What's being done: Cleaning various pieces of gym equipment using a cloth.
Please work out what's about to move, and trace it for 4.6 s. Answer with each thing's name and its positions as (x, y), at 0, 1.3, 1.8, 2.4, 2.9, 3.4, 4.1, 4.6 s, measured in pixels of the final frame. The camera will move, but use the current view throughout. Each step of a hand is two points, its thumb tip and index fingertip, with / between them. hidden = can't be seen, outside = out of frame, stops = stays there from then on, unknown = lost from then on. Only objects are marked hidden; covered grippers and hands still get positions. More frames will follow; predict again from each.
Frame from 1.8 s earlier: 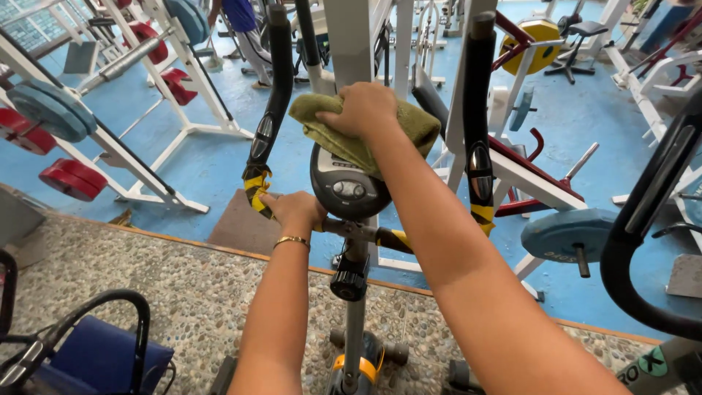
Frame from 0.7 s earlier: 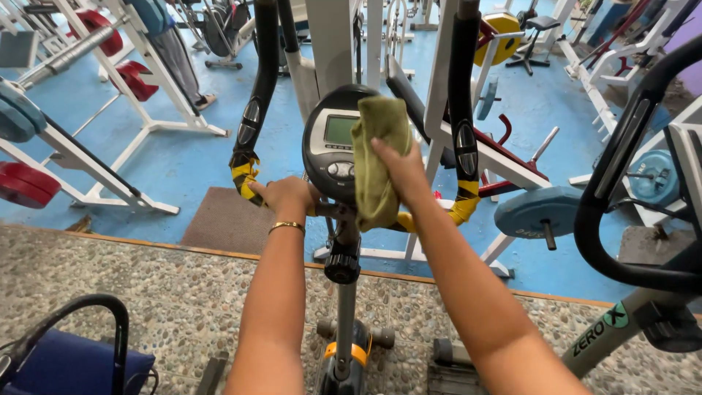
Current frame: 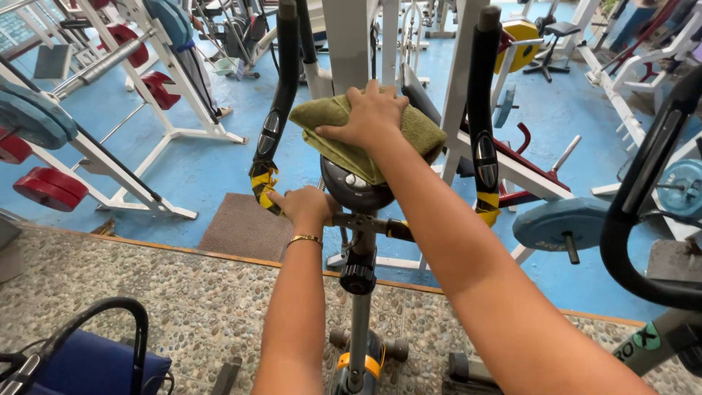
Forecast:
olive green cloth: (371, 134) (263, 173) (370, 150) (523, 118) (454, 235) (423, 240) (418, 233) (426, 224)
left hand: (314, 191)/(312, 198) (339, 208)/(325, 213) (330, 199)/(316, 203) (329, 206)/(313, 212) (323, 197)/(311, 212) (324, 201)/(314, 215) (317, 228)/(311, 219) (318, 219)/(315, 211)
right hand: (319, 130)/(350, 95) (239, 179)/(253, 159) unknown

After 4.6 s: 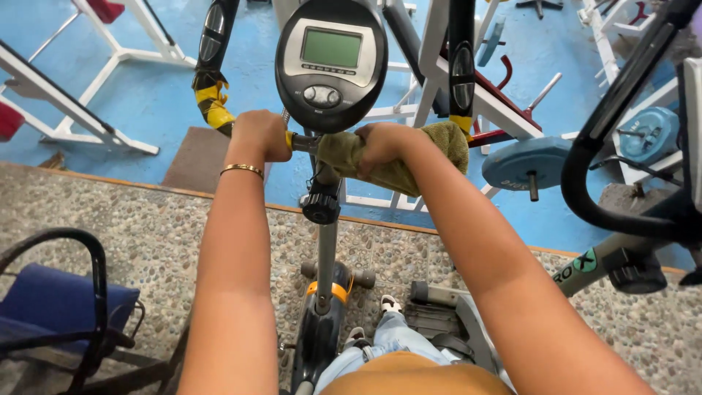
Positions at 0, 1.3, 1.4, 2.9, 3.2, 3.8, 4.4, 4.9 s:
olive green cloth: (395, 156) (395, 160) (397, 169) outside outside (265, 376) outside outside
left hand: (280, 148)/(277, 139) (248, 287)/(219, 255) (238, 310)/(212, 281) outside outside outside outside outside
right hand: (360, 184)/(356, 149) (362, 165)/(359, 143) (362, 163)/(359, 147) outside outside (263, 375)/(277, 359) outside outside

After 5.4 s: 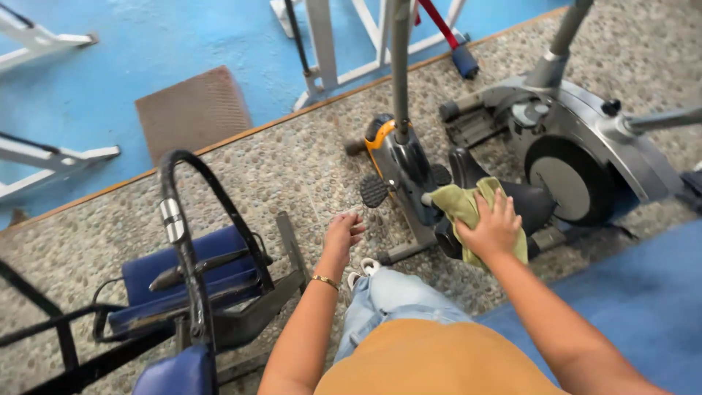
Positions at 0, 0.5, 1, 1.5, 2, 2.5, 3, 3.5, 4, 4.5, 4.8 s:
olive green cloth: (479, 219) (465, 169) (461, 70) (420, 1) (409, 78) (410, 128) (433, 176) (414, 153) (423, 171) (420, 181) (428, 185)
left hand: (352, 213)/(355, 215) (360, 131)/(360, 133) outside outside (387, 78)/(380, 69) (398, 106)/(413, 103) (391, 115)/(390, 112) (392, 119)/(390, 113) stops
right hand: (455, 220)/(477, 195) (444, 161)/(471, 142) (489, 58)/(470, 57) (423, 18)/(418, 23) (413, 73)/(408, 81) (408, 124)/(408, 131) (427, 165)/(438, 171) (415, 135)/(413, 146) (418, 150)/(419, 167) (418, 161)/(417, 175) (424, 164)/(424, 177)

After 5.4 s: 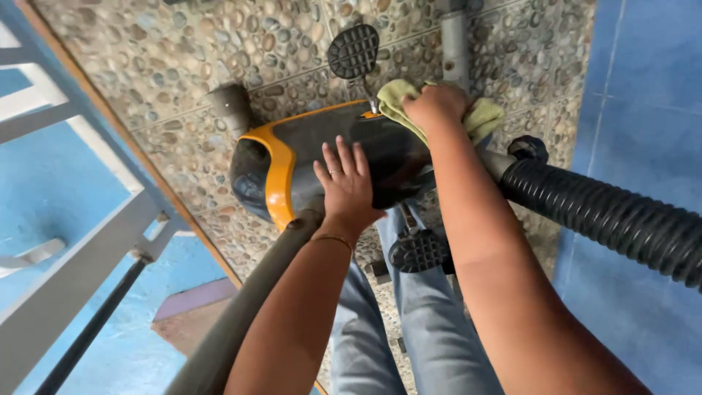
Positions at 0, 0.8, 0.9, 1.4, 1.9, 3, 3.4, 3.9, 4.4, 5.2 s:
olive green cloth: (437, 112) (306, 123) (346, 112) (328, 114) (445, 91) (451, 170) (453, 193) (462, 140) (466, 149) (371, 219)
left hand: (383, 218)/(355, 144) (385, 176)/(383, 154) (380, 180)/(381, 155) (373, 197)/(373, 139) (376, 199)/(374, 129) (358, 191)/(371, 139) (418, 171)/(403, 133) (427, 167)/(419, 136) (407, 162)/(401, 127) (424, 159)/(413, 125)
right hand: (402, 92)/(424, 97) (278, 142)/(292, 129) (297, 129)/(313, 120) (312, 123)/(329, 109) (385, 87)/(416, 86) (401, 192)/(391, 176) (478, 199)/(448, 181) (469, 140)/(456, 139) (483, 136)/(477, 136) (386, 234)/(372, 225)

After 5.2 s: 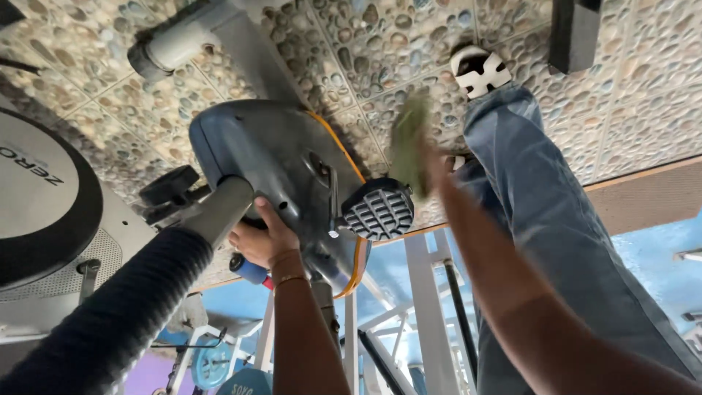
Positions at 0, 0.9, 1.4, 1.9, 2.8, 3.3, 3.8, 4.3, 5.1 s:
olive green cloth: (411, 143) (363, 204) (369, 241) (395, 271) outside hidden hidden hidden hidden
left hand: (261, 204)/(233, 215) (283, 198)/(239, 212) (275, 189)/(225, 207) (263, 171)/(218, 193) outside unknown
right hand: (437, 127)/(432, 125) (363, 216)/(358, 212) (363, 245)/(364, 242) (399, 232)/(391, 243) unknown

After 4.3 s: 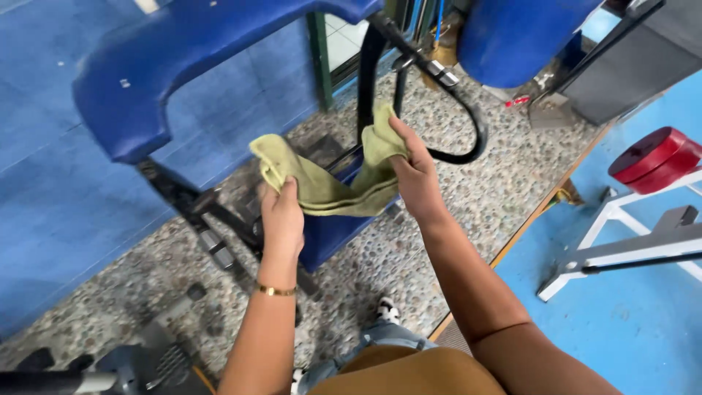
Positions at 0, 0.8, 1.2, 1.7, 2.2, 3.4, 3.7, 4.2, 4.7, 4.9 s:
olive green cloth: (335, 181) (434, 123) (373, 72) (334, 10) outside outside outside outside outside outside
left hand: (294, 179)/(284, 168) (429, 127)/(415, 100) (359, 56)/(351, 54) outside outside outside outside outside outside outside
right hand: (394, 158)/(393, 115) (469, 77)/(439, 79) (406, 44)/(383, 31) outside outside outside outside outside outside outside

